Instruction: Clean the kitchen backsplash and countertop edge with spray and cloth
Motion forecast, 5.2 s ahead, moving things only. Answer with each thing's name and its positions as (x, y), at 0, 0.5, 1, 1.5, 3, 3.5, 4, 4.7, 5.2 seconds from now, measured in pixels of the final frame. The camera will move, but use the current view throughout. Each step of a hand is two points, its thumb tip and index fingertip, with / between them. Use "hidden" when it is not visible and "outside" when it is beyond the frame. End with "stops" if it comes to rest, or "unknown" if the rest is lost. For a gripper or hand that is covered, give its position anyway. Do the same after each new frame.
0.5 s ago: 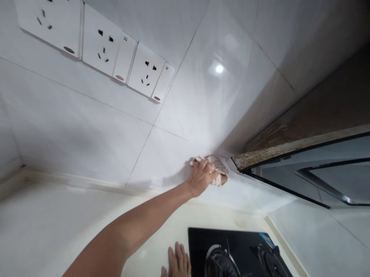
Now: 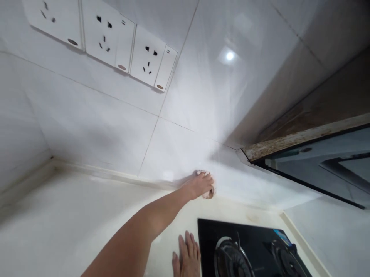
pink cloth: (207, 185) (180, 193) (155, 257) outside hidden hidden outside outside outside
white spray bottle: hidden outside outside outside outside outside outside (161, 263) (224, 207)
left hand: (206, 186)/(208, 187) (178, 196)/(177, 190) (154, 232)/(159, 234) outside outside outside outside outside/(162, 255) (208, 258)/(208, 213)
right hand: (176, 253)/(180, 236) (174, 254)/(178, 238) (181, 254)/(183, 238) outside/(147, 269) unknown

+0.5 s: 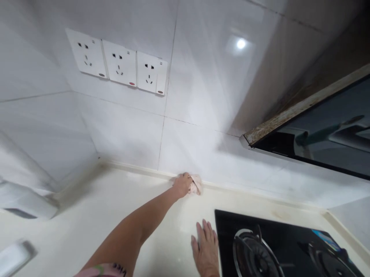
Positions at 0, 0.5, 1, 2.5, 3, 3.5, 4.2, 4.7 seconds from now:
pink cloth: (194, 184) (170, 227) (152, 259) hidden hidden (142, 271) outside outside
white spray bottle: (23, 202) (23, 202) (23, 202) (23, 202) (26, 200) (61, 224) (168, 219) (213, 180)
left hand: (193, 186)/(192, 182) (168, 209)/(174, 213) (145, 249)/(160, 248) (50, 225)/(43, 221) (51, 209)/(21, 207) (67, 249)/(78, 227) (157, 262)/(173, 223) (207, 225)/(208, 192)
right hand: (193, 237)/(196, 225) (197, 236)/(200, 224) (173, 264)/(167, 239) unknown

